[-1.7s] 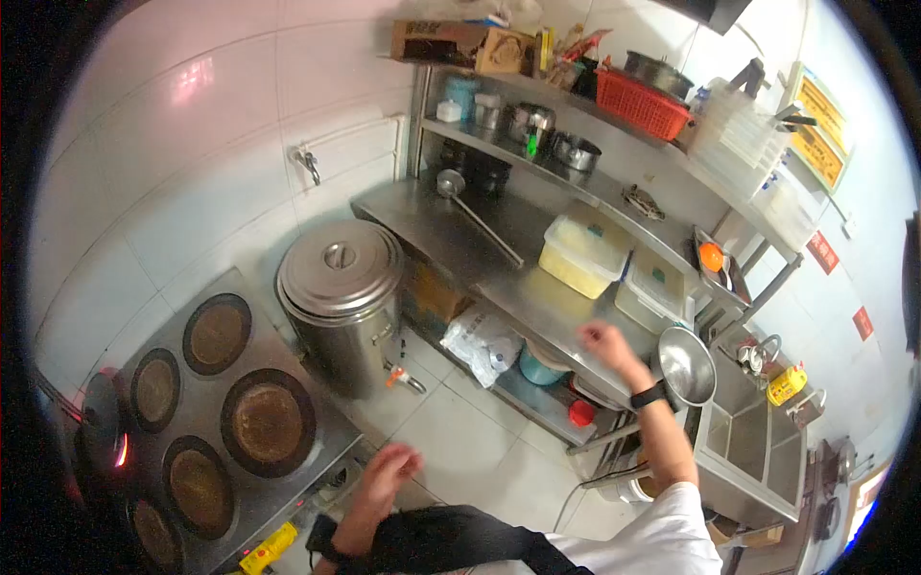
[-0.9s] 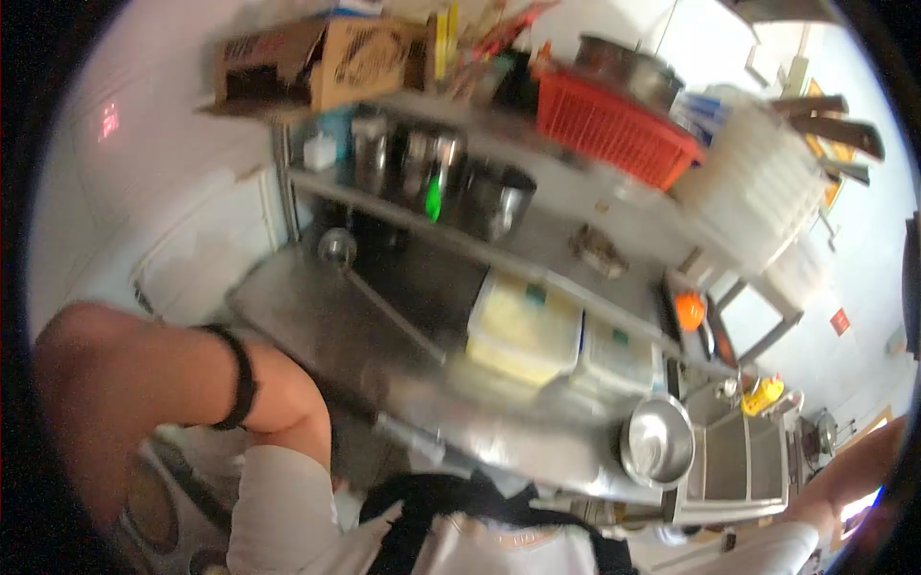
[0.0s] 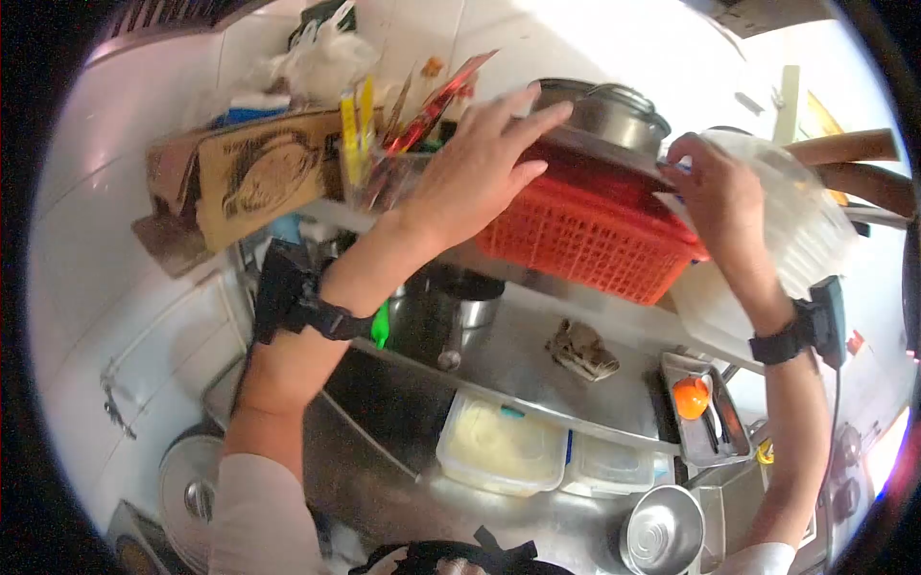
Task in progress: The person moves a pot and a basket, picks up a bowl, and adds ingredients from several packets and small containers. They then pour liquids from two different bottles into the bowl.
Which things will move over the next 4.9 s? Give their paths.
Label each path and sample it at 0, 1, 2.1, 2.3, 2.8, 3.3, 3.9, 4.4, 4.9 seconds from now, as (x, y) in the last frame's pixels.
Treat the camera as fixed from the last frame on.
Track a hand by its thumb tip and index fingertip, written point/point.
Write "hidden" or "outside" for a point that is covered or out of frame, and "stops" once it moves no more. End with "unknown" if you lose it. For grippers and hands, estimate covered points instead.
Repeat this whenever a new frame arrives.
steel pot with glass lid: (602, 118) (615, 100) (589, 146) (590, 151) (593, 122) (618, 104) (596, 133) (624, 107) (456, 381)
flat metal tray: (604, 154) (623, 132) (622, 160) (604, 151) (582, 139) (584, 132) (590, 156) (559, 174) (559, 174)
left hand: (534, 160)/(561, 121) (570, 100)/(579, 93) (560, 179)/(558, 150) (554, 177)/(557, 151) (547, 177)/(557, 158) (550, 176)/(556, 158) (543, 175)/(549, 160) (255, 96)/(276, 72) (307, 365)/(345, 284)
right hand: (679, 174)/(679, 161) (602, 212)/(596, 207) (634, 128)/(642, 115) (624, 137)/(641, 128) (643, 98)/(661, 97) (679, 104)/(683, 103) (680, 130)/(689, 121) (757, 116)/(781, 124) (594, 430)/(602, 434)

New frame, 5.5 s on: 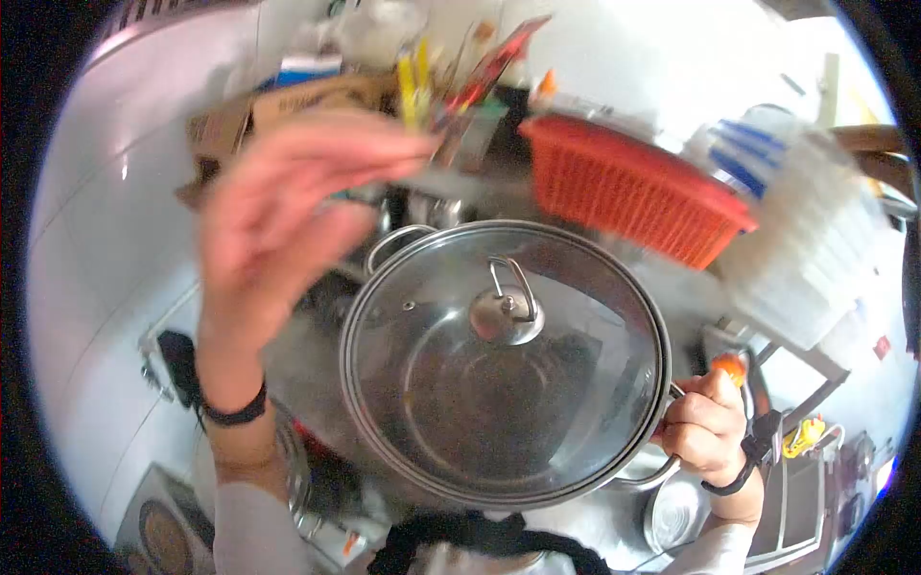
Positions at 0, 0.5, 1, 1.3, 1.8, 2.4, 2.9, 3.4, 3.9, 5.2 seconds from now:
steel pot with glass lid: (504, 362) (646, 44) (629, 92) (625, 90) hidden hidden hidden hidden hidden hidden
left hand: (360, 247)/(384, 171) (426, 447)/(440, 450) outside outside (455, 517)/(466, 515) outside unknown
right hand: (645, 439)/(675, 440) (836, 108)/(841, 79) (681, 83)/(713, 91) (654, 90)/(685, 77) (582, 491)/(588, 486) outside unknown

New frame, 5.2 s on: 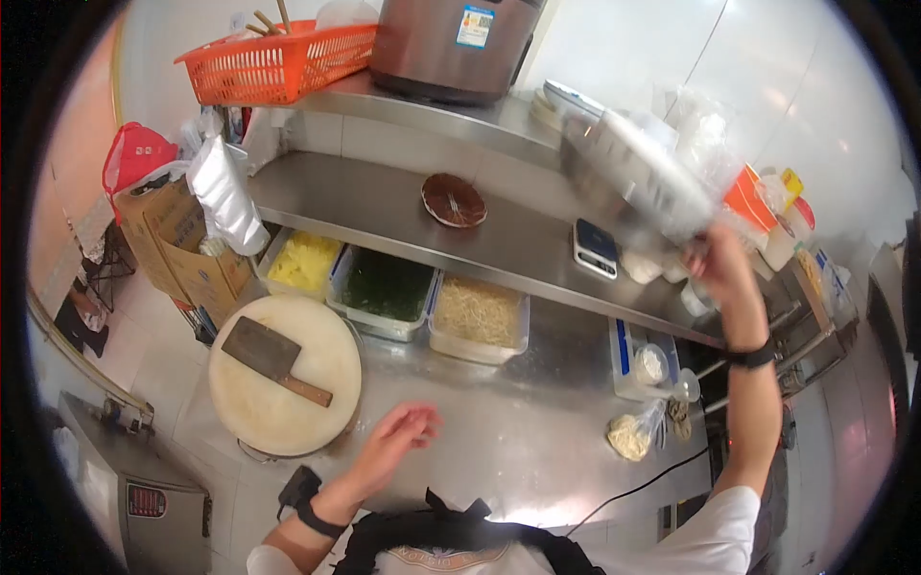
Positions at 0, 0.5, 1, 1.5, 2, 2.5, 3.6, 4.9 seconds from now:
steel mixing bowl: (630, 187) (477, 416) (480, 412) (440, 385) (414, 342) (394, 367) (698, 534) (761, 438)
white bowl with spoons: (651, 165) (507, 398) (496, 406) (601, 140) (615, 86) (591, 95) hidden hidden
left hand: (422, 420)/(433, 411) (432, 436)/(471, 423) (446, 453)/(453, 421) (398, 432)/(411, 406) (365, 460)/(380, 418) (348, 435)/(363, 405) (702, 541)/(698, 538) (777, 437)/(765, 438)
right hand: (696, 224)/(684, 227) (553, 395)/(539, 385) (533, 384)/(535, 366) (660, 155)/(652, 147) (649, 88)/(646, 94) (644, 95)/(634, 98) outside (781, 447)/(781, 450)

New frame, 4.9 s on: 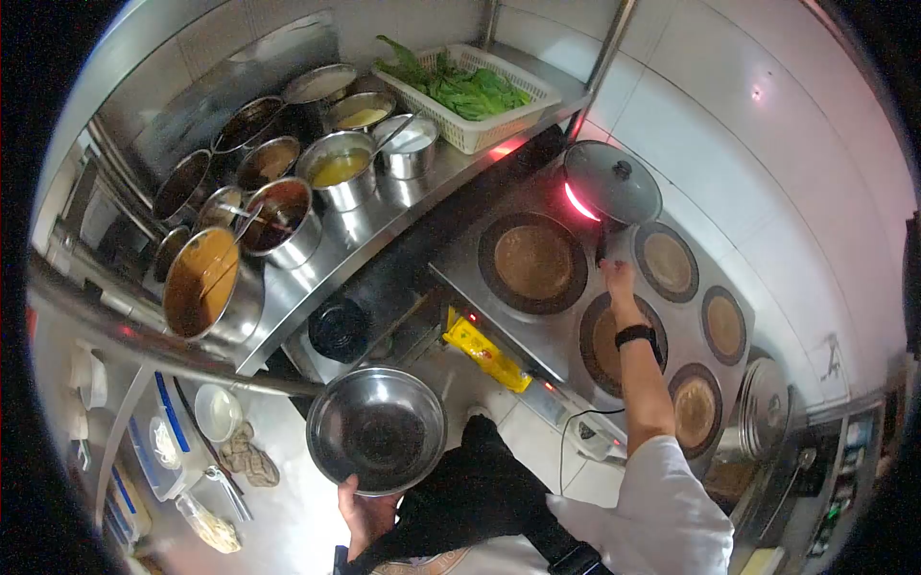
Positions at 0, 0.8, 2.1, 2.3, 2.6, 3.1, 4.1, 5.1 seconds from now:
steel mixing bowl: (376, 430) (420, 327) (407, 267) (428, 259) (383, 282) (303, 551) (298, 398) (278, 566)
brown cleaning rag: (247, 457) (247, 457) (247, 457) (247, 457) (247, 457) (245, 458) (350, 247) (349, 436)
left hand: (352, 478)/(368, 448) (396, 370)/(401, 355) (378, 329)/(392, 322) (400, 336)/(421, 332) (375, 359)/(395, 355) outside (315, 457)/(322, 430) outside/(303, 573)
right hand: (604, 257)/(612, 258) (599, 243)/(600, 251) (437, 188)/(433, 179) (420, 241)/(416, 232) (448, 261)/(446, 253) (258, 483)/(246, 474) (379, 231)/(364, 229) (327, 441)/(310, 439)

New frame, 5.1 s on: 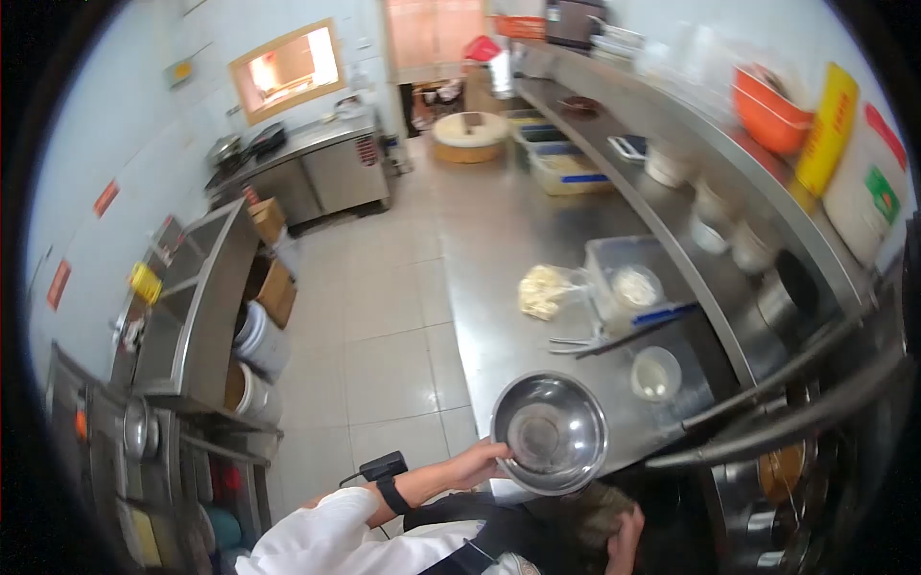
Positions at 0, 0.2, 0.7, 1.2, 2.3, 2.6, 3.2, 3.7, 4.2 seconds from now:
steel mixing bowl: (548, 433) (537, 417) (662, 551) outside outside outside outside outside outside
brown cleaning rag: (597, 515) (616, 412) (617, 394) stops
left hand: (512, 455)/(526, 447) (493, 444)/(505, 443) (639, 522)/(636, 523) outside outside outside outside outside outside
right hand: (618, 518)/(624, 499) (620, 449)/(633, 436) outside unknown

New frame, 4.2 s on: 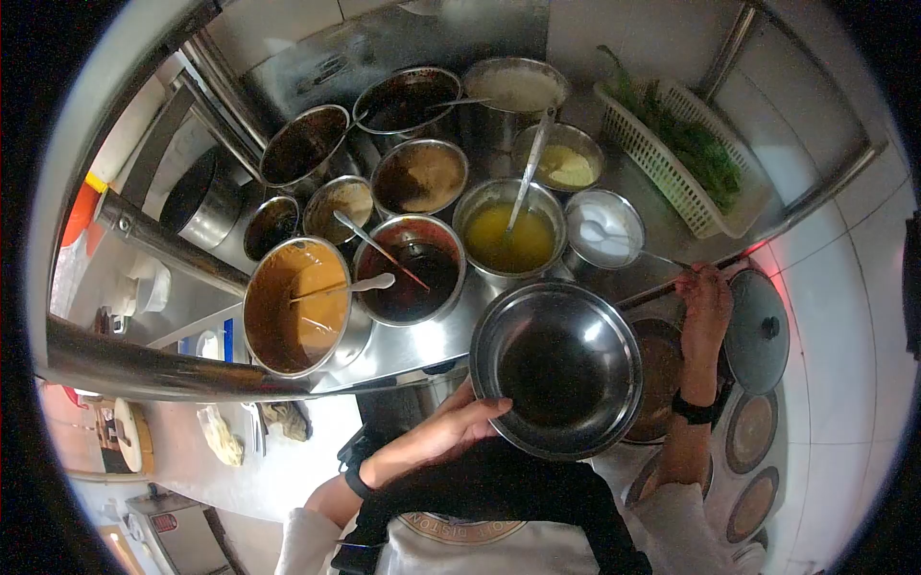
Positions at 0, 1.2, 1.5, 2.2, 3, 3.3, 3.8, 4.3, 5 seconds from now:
steel mixing bowl: (555, 369) (554, 377) (555, 377) (536, 374) (545, 371) (551, 370) (534, 376) (529, 408) outside
long metal seasoning spoon: (633, 249) (613, 326) (622, 316) (594, 150) (633, 191) (634, 176) (618, 165) hidden hidden
left hand: (502, 404)/(503, 372) (492, 414)/(503, 375) (492, 414)/(504, 375) (471, 413)/(479, 389) (482, 408)/(488, 380) (485, 406)/(494, 373) (475, 405)/(487, 387) (480, 460)/(472, 404) outside
right hand: (705, 271)/(694, 267) (720, 318)/(707, 308) (730, 311)/(718, 303) (661, 153)/(649, 152) (723, 209)/(720, 196) (724, 205)/(717, 189) (657, 201)/(652, 193) (651, 215)/(650, 200) outside

